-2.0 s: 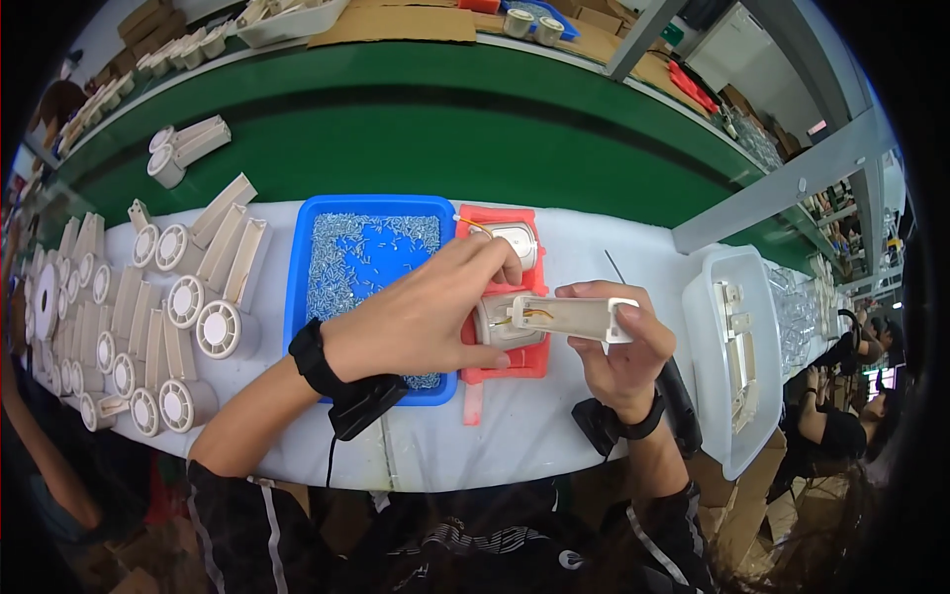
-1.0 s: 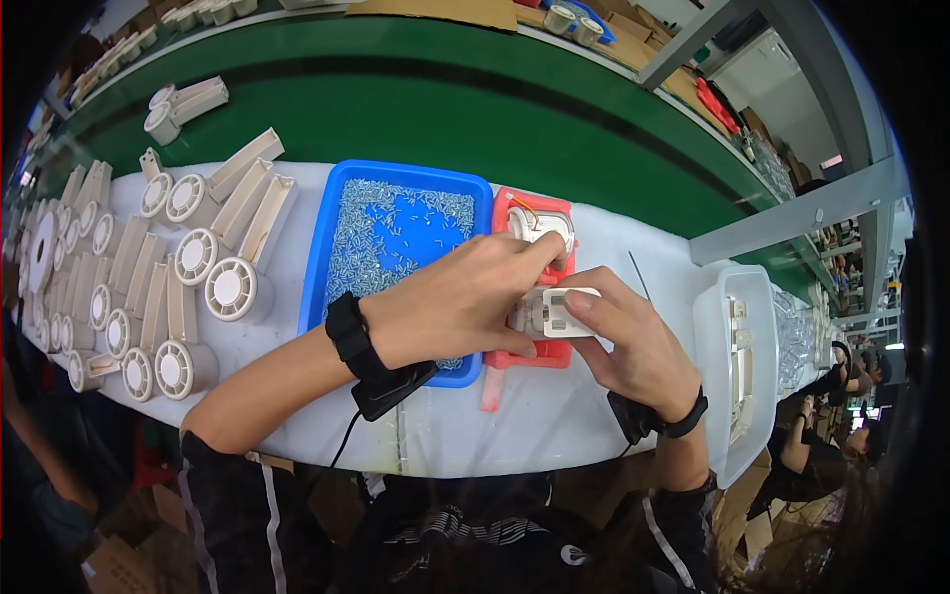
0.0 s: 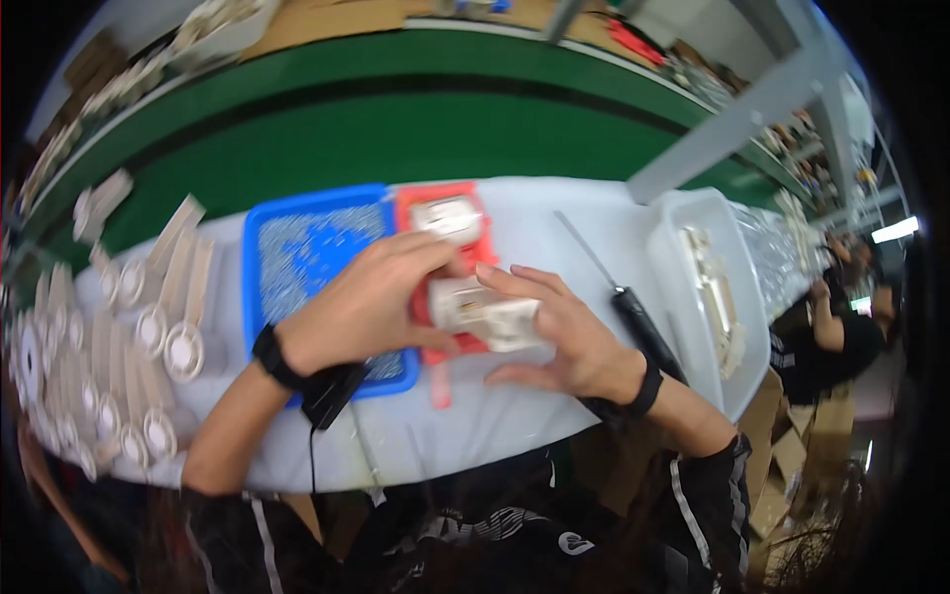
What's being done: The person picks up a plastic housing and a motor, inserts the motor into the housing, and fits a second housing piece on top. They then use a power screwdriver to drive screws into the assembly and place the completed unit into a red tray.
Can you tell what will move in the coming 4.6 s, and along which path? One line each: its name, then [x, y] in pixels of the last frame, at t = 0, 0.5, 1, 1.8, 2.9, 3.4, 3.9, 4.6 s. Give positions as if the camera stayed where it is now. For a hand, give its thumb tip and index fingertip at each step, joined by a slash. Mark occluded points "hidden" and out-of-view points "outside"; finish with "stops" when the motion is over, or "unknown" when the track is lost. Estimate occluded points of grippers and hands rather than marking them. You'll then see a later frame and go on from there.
white plastic handle housing: [497, 319] [461, 307] [482, 316] stops
white plastic handle housing: hidden [680, 250] [717, 243] [514, 206] [463, 202] [461, 210] [441, 202] [425, 209]
round white fan motor: [447, 221] [447, 221] [447, 221] [447, 221] [442, 229] [443, 231] [433, 236] [443, 237]
left hand: [447, 341]/[461, 277] [417, 343]/[433, 276] [367, 267]/[364, 221] [451, 236]/[456, 227] [450, 266]/[410, 261] [451, 266]/[417, 255] [442, 258]/[423, 232] [393, 242]/[369, 226]
right hand: [502, 345]/[512, 297] [674, 278]/[689, 269] [710, 273]/[723, 248] [539, 232]/[552, 186] [476, 240]/[452, 167] [471, 238]/[445, 180] [443, 246]/[421, 175] [628, 413]/[620, 406]

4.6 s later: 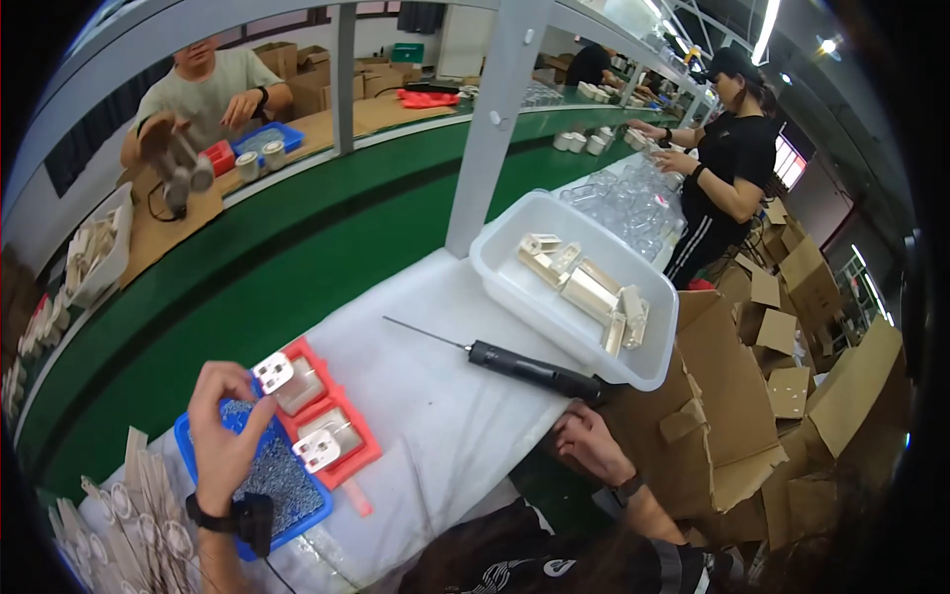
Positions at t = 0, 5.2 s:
white plastic handle housing: [319, 447] [343, 437]
left hand: [268, 407]/[245, 404] [362, 463]/[349, 427]

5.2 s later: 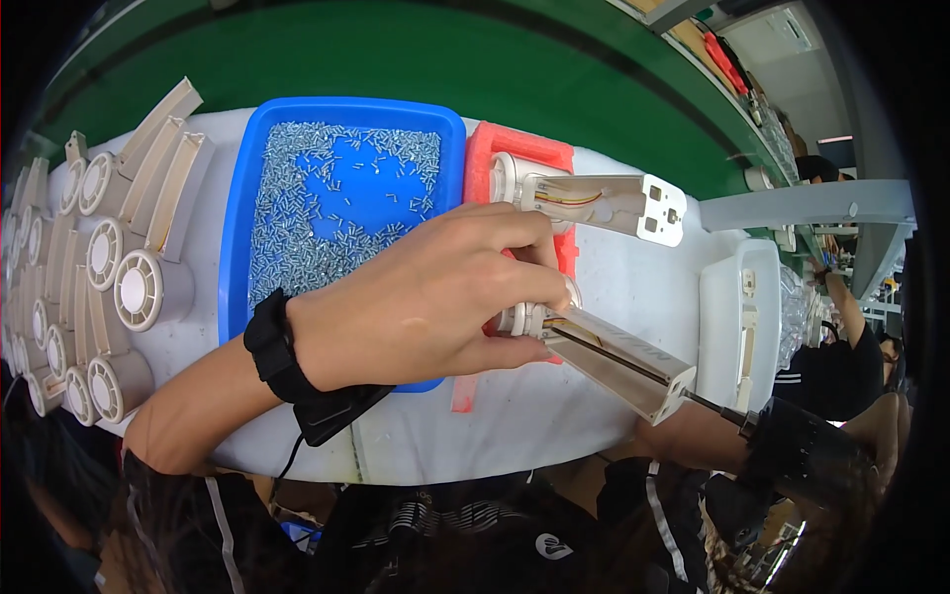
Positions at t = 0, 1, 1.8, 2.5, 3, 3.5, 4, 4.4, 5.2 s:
white plastic handle housing: [609, 203] [609, 203] [609, 203] [589, 244] [596, 246] [596, 245] [592, 242] [591, 239] [586, 234]
round white fan motor: [522, 190] [522, 190] [522, 190] [535, 201] [542, 204] [545, 203] [542, 200] stops
black power screwdriver: hidden [777, 462] [831, 462] [775, 390] [769, 373] [766, 372] [772, 377] [773, 368] [759, 356]
left hand: [520, 355]/[557, 310] [516, 350]/[563, 307] [529, 252]/[540, 175] [521, 243]/[552, 202] stops

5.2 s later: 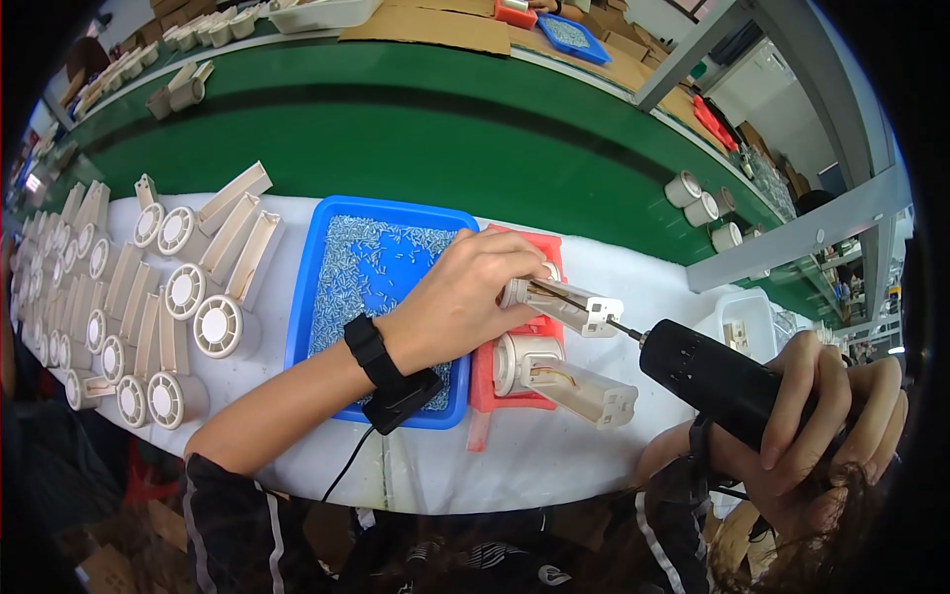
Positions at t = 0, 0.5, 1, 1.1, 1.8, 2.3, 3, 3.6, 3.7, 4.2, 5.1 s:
white plastic handle housing: [582, 391] [582, 391] [582, 391] [582, 391] [582, 391] [580, 240] [398, 126] [331, 96] stops
white plastic handle housing: [573, 306] [576, 317] [575, 319] [569, 317] [575, 306] [636, 193] [347, 101] [334, 72] stops
round white fan motor: [521, 365] [521, 365] [521, 365] [521, 365] [521, 365] [580, 351] [414, 190] [307, 103] stops
round white fan motor: [534, 282] [540, 284] [540, 284] [533, 282] [535, 298] [645, 282] [595, 187] outside stops
black power screwdriver: [715, 380] [727, 398] [713, 401] [704, 400] [784, 452] [672, 416] [686, 401] stops
round white fan motor: [683, 189] [683, 189] [683, 189] [683, 189] [683, 189] [683, 189] [683, 189] [670, 245] [668, 252] [659, 282] [599, 302]
round white fan motor: [702, 209] [702, 209] [702, 209] [702, 209] [702, 209] [702, 209] [702, 209] [673, 181] [665, 181] [668, 344] [613, 357]
round white fan motor: [726, 238] [726, 238] [726, 238] [726, 238] [726, 238] [726, 238] [726, 238] [726, 238] [726, 238] [664, 192] [638, 199]
round white fan motor: [723, 200] [723, 200] [723, 200] [723, 200] [723, 200] [723, 200] [723, 200] [723, 200] [723, 200] [723, 200] [626, 149]
left hand: [522, 318]/[541, 285] [523, 315]/[539, 288] [522, 320]/[541, 288] [519, 318]/[537, 286] [535, 386]/[569, 333] [597, 323]/[610, 226] [335, 115]/[344, 89] [610, 191]/[589, 149] [596, 189]/[579, 151] [593, 357]/[603, 301] [599, 156]/[621, 134]
right hand: [801, 535]/[839, 487] [803, 551]/[843, 500] [792, 569]/[840, 513] [785, 583]/[836, 528] [839, 514]/[839, 498] [700, 462]/[720, 439] [677, 457]/[651, 439] [661, 461]/[637, 463] [667, 447]/[653, 436] [614, 176]/[643, 162] [606, 215]/[624, 177]

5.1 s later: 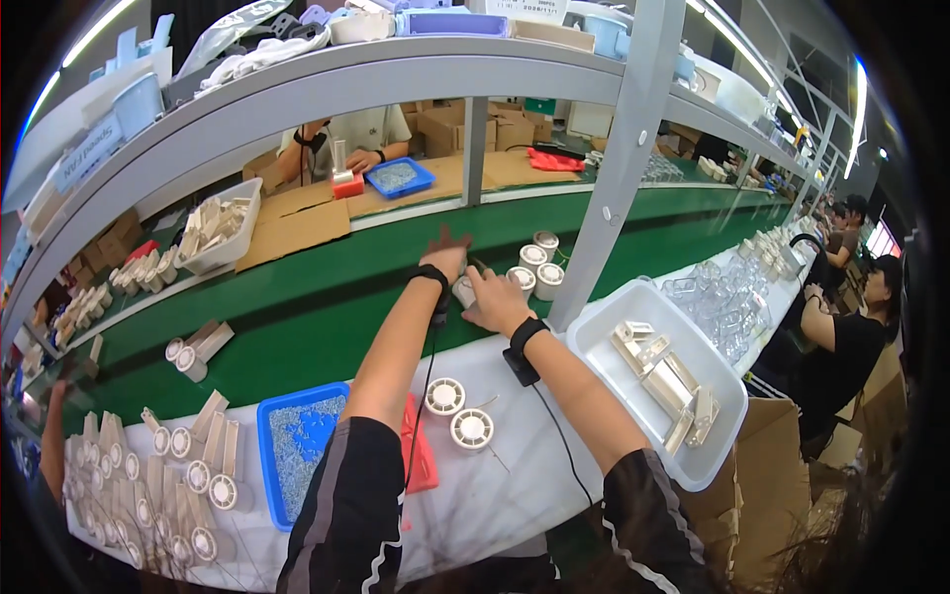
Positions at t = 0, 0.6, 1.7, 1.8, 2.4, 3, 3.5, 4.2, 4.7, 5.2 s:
round white fan motor: [469, 290] [435, 303] [400, 459] stops
round white fan motor: [450, 252] [374, 376] [378, 404] stops
white plastic handle housing: hidden hidden [653, 337] [645, 338] [657, 342] [624, 325] [652, 315] [394, 457] [386, 458] [387, 466]
left hand: [447, 265]/[455, 235] [385, 400]/[385, 340] [358, 476]/[367, 442] [368, 484]/[376, 448] [386, 482]/[393, 453] [390, 478]/[395, 450] [399, 473]/[403, 451] [407, 474]/[409, 459] [397, 482]/[387, 461] [398, 481]/[381, 467]
right hand: [468, 311]/[464, 273] [459, 328]/[444, 279] [655, 331]/[646, 309] [660, 348]/[648, 323] [663, 347]/[660, 335] [627, 340]/[630, 336] [656, 321]/[657, 269] [461, 468]/[434, 411] [426, 472]/[410, 409] [431, 466]/[401, 418]

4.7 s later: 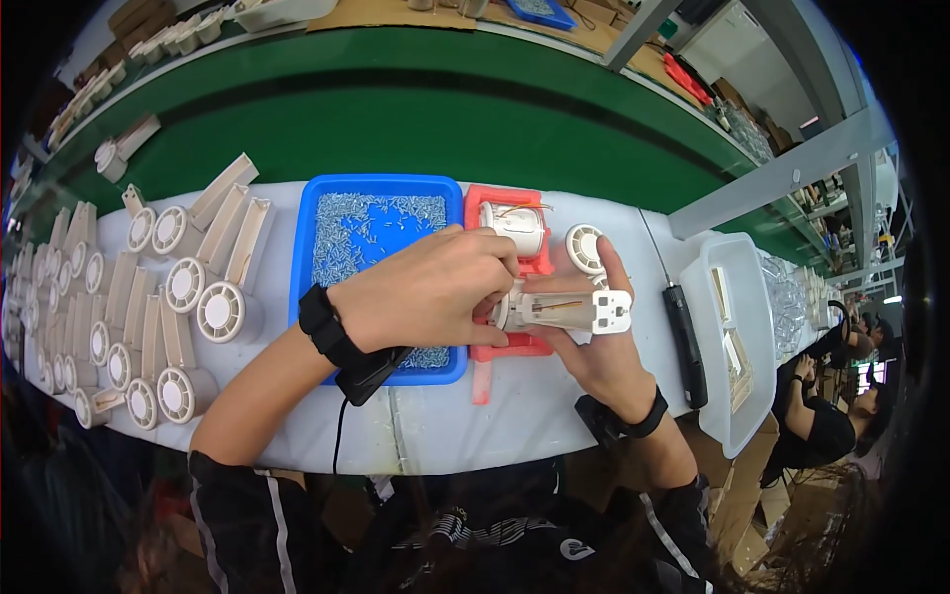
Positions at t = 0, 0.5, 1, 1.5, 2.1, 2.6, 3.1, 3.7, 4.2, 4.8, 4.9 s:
white plastic handle housing: [572, 309] [555, 320] [544, 326] [579, 318] stops
white plastic handle housing: hidden hidden hidden hidden [729, 300] [679, 228] [630, 199] [557, 203] [551, 206] [561, 199] [529, 200]
left hand: [492, 335]/[490, 304] [494, 334]/[480, 310] [489, 335]/[468, 309] [478, 336]/[489, 284] [475, 302]/[502, 234] [503, 239]/[512, 214] [514, 229]/[517, 224] [505, 272]/[477, 242] [512, 276]/[475, 252] [513, 269]/[491, 228] [494, 270]/[466, 240]
right hand: [530, 334]/[569, 251] [534, 327]/[546, 257] [531, 328]/[536, 295] [636, 304]/[643, 250] [724, 300]/[730, 290] [675, 234]/[646, 180] [640, 206]/[634, 157] [531, 240]/[541, 178] [532, 247]/[538, 183] [549, 272]/[556, 210] [614, 347]/[623, 296]

